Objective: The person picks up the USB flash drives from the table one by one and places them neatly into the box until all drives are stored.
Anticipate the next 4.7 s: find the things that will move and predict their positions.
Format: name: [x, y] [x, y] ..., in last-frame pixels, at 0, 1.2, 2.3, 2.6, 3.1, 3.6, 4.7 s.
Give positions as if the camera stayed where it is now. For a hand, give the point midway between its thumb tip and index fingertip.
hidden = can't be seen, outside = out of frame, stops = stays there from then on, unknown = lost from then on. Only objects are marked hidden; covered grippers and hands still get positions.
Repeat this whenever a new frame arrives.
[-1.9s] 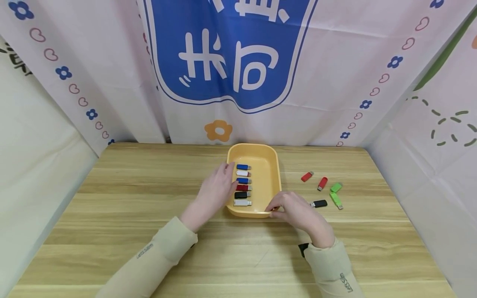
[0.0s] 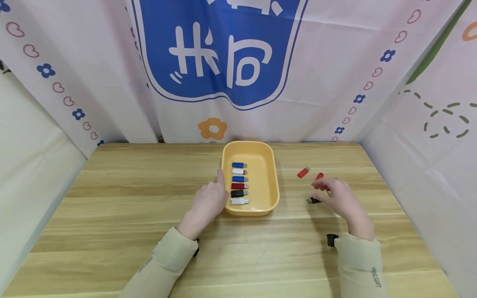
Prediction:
black USB flash drive: [314, 200] [308, 200] [309, 204] [304, 206] [303, 204] [301, 194] [288, 186]
right hand: [305, 190] [300, 201] [302, 199] [301, 203] [300, 205] [300, 196] [285, 186]

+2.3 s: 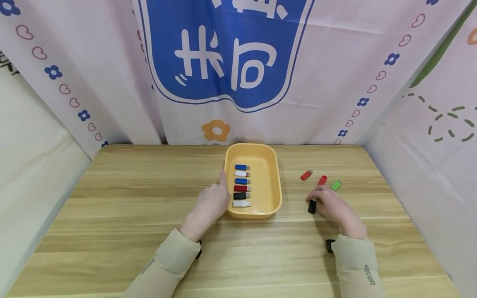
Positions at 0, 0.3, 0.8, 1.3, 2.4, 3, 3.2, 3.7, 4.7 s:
black USB flash drive: [312, 206] [308, 208] [307, 206] [305, 197] [292, 188] [274, 193] [270, 196] [262, 202] [260, 204]
right hand: [306, 202] [305, 206] [303, 207] [303, 198] [289, 189] [271, 194] [266, 196] [260, 202] [262, 202]

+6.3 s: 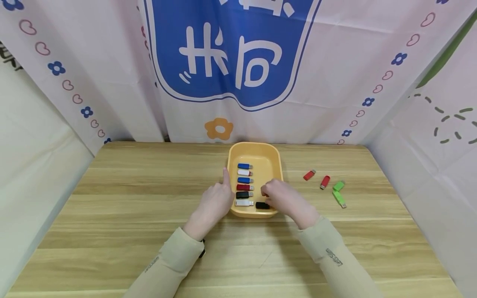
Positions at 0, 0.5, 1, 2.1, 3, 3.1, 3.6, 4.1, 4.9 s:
red USB flash drive: [309, 175] [309, 175] [309, 175] [310, 175] [308, 177] [308, 177] [308, 177] [306, 176] [299, 171]
right hand: [259, 199] [266, 182] [293, 169] [306, 173] [305, 177] [305, 177] [304, 178] [302, 177] [295, 173]

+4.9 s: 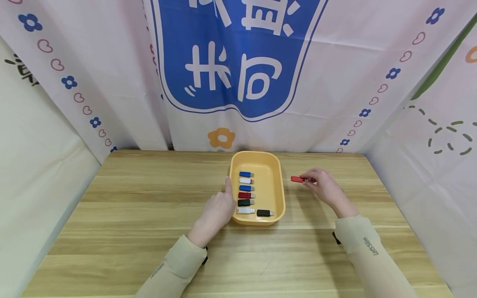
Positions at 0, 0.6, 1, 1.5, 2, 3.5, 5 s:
red USB flash drive: [298, 179] [287, 181] [277, 188] [271, 192] [265, 198] [263, 203] [265, 203]
right hand: [295, 180] [284, 182] [274, 189] [268, 193] [262, 200] [264, 199] [317, 192]

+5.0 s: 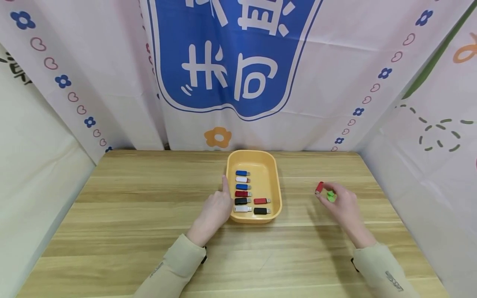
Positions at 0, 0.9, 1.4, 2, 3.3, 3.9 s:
green USB flash drive: [332, 199] [333, 204] [330, 202] [328, 202] [300, 191] [289, 188]
right hand: [313, 190] [330, 207] [325, 206] [323, 204] [296, 192] [285, 188]

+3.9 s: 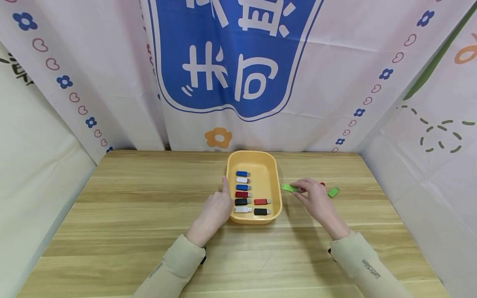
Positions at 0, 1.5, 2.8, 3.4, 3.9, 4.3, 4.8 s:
green USB flash drive: [289, 189] [268, 187] [261, 189] [260, 191] stops
right hand: [285, 189] [264, 188] [256, 189] stops

